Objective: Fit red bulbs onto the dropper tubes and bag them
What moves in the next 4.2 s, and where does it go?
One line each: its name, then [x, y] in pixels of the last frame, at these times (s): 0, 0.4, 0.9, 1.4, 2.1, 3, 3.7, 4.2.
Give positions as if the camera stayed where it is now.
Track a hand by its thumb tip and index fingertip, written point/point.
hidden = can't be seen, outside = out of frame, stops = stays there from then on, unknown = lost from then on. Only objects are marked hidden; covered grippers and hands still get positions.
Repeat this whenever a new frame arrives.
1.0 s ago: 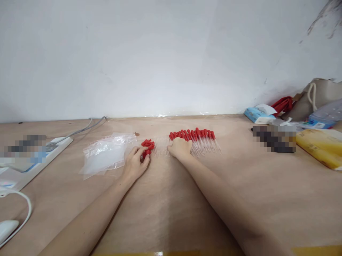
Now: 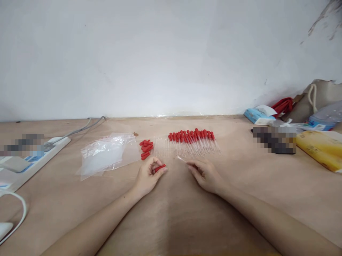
red rubber bulb: [159, 168] [164, 169] [168, 175] [167, 179] [177, 162] [211, 135] hidden hidden
clear dropper tube: [184, 161] [178, 171] [179, 175] [179, 177] [190, 166] [213, 145] hidden hidden
left hand: [166, 169]/[161, 167] [168, 172]/[167, 167] [170, 177]/[174, 176] [172, 180]/[174, 179] [171, 177]/[173, 164] [170, 177]/[172, 168] [148, 156]/[147, 154] [147, 155]/[149, 154]
right hand: [191, 167]/[184, 164] [187, 175]/[182, 173] [188, 175]/[181, 174] [187, 176]/[183, 178] [194, 166]/[194, 169] [211, 141]/[213, 145] [170, 147]/[173, 149] [175, 147]/[176, 149]

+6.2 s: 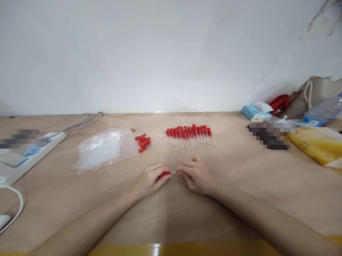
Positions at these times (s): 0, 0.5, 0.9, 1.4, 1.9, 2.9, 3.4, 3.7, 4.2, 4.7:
red rubber bulb: [165, 174] [207, 144] [210, 131] [209, 131] hidden hidden hidden hidden hidden hidden
clear dropper tube: [175, 172] [200, 152] [213, 141] [212, 140] hidden hidden hidden hidden hidden hidden
red rubber bulb: [143, 149] [143, 149] [143, 149] [143, 149] [142, 149] [163, 162] [163, 163] [166, 167] [164, 169] [164, 170]
clear dropper tube: hidden hidden hidden hidden hidden [182, 156] [175, 164] [175, 166] stops
left hand: [170, 176]/[171, 175] [168, 170]/[170, 159] [168, 169]/[171, 166] [168, 169]/[171, 167] [145, 149]/[145, 147] [165, 165]/[166, 163] [166, 166]/[168, 163] [168, 169]/[171, 169] [169, 170]/[170, 170] [169, 172]/[171, 171]
right hand: [182, 172]/[177, 173] [197, 151]/[196, 155] [214, 135]/[214, 139] [209, 137]/[209, 139] [165, 143]/[168, 145] [190, 161]/[182, 157] [184, 167]/[177, 165] [183, 166]/[178, 165] [182, 167]/[178, 168] [179, 168]/[179, 173]

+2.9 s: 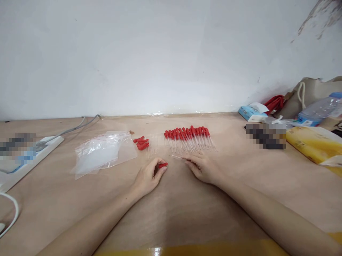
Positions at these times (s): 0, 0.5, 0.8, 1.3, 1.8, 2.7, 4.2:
red rubber bulb: [162, 165] [162, 166] [164, 169] [162, 171] [163, 173] [197, 132] hidden
clear dropper tube: [180, 159] [174, 166] [174, 169] [173, 170] [173, 171] [200, 141] hidden
left hand: [164, 167]/[165, 165] [165, 168]/[167, 165] [166, 171]/[170, 171] [168, 173]/[169, 172] [168, 174]/[170, 173] [165, 170]/[167, 169] [142, 150]/[140, 148]
right hand: [188, 163]/[181, 160] [182, 170]/[176, 167] [182, 168]/[176, 168] [180, 169]/[177, 171] [178, 171]/[178, 175] [196, 135]/[201, 140] [188, 158]/[181, 152]

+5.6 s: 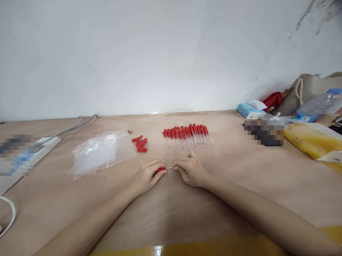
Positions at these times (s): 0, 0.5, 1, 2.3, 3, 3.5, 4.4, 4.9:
red rubber bulb: [160, 169] [159, 164] [169, 131] hidden hidden hidden hidden hidden
clear dropper tube: [170, 168] [167, 168] [172, 140] hidden hidden hidden hidden hidden
red rubber bulb: hidden hidden hidden [134, 149] [159, 164] [160, 168] [164, 158] [162, 131]
clear dropper tube: hidden hidden hidden [169, 140] [169, 163] [171, 166] [175, 163] [164, 140]
left hand: [166, 171]/[167, 171] [158, 165]/[162, 161] [144, 151]/[145, 145] [140, 148]/[136, 149] [163, 166]/[164, 164] [165, 170]/[166, 170] [157, 163]/[158, 157] [139, 152]/[140, 149]
right hand: [177, 167]/[174, 169] [173, 169]/[173, 173] [171, 137]/[173, 141] [170, 141]/[170, 142] [179, 167]/[173, 165] [179, 166]/[174, 166] [178, 163]/[179, 168] [166, 140]/[166, 143]

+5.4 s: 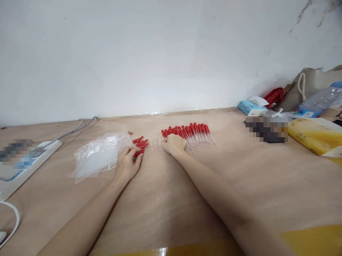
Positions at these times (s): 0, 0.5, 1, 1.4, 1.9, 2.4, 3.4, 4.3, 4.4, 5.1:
red rubber bulb: [137, 153] [135, 155] [147, 159] [159, 163] [159, 164] [163, 167] [163, 168] [163, 133] hidden hidden
clear dropper tube: hidden hidden [162, 140] [180, 155] [172, 164] [173, 166] [172, 169] [164, 142] hidden hidden
left hand: [141, 153]/[142, 150] [140, 153]/[141, 152] [136, 151]/[139, 145] [162, 163]/[162, 162] [164, 166]/[164, 165] [165, 169]/[168, 167] [164, 169]/[167, 164] [140, 152]/[141, 152] [140, 152]/[141, 152] [141, 152]/[143, 149]
right hand: [165, 140]/[167, 142] [153, 143]/[158, 143] [163, 139]/[164, 142] [186, 158]/[182, 157] [179, 166]/[177, 166] [179, 165]/[176, 167] [178, 170]/[176, 173] [163, 140]/[166, 142] [161, 140]/[164, 142] [170, 143]/[170, 145]

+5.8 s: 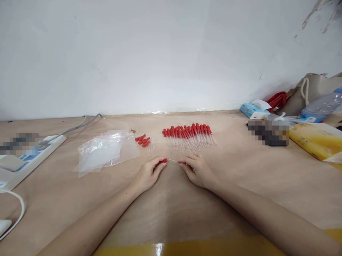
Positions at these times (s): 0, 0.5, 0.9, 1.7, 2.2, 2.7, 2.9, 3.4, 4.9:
red rubber bulb: [163, 161] [164, 168] [164, 170] [172, 129] hidden hidden hidden hidden hidden
clear dropper tube: [175, 161] [175, 166] [174, 168] [176, 138] hidden hidden hidden hidden hidden
red rubber bulb: [146, 144] [146, 144] [146, 144] [146, 144] [146, 145] [143, 143] [142, 143] [162, 160] [165, 169]
clear dropper tube: hidden hidden hidden hidden hidden hidden hidden [178, 151] [174, 167]
left hand: [165, 164]/[168, 161] [168, 169]/[170, 170] [169, 171]/[170, 172] [143, 148]/[143, 144] [144, 148]/[145, 146] [142, 147]/[144, 142] [143, 146]/[144, 143] [164, 162]/[167, 159] [169, 171]/[169, 171]
right hand: [182, 164]/[176, 163] [183, 164]/[178, 166] [180, 166]/[177, 169] [176, 137]/[177, 142] [171, 137]/[174, 142] [158, 140]/[161, 143] [159, 141]/[160, 145] [186, 156]/[181, 154] [182, 167]/[177, 168]

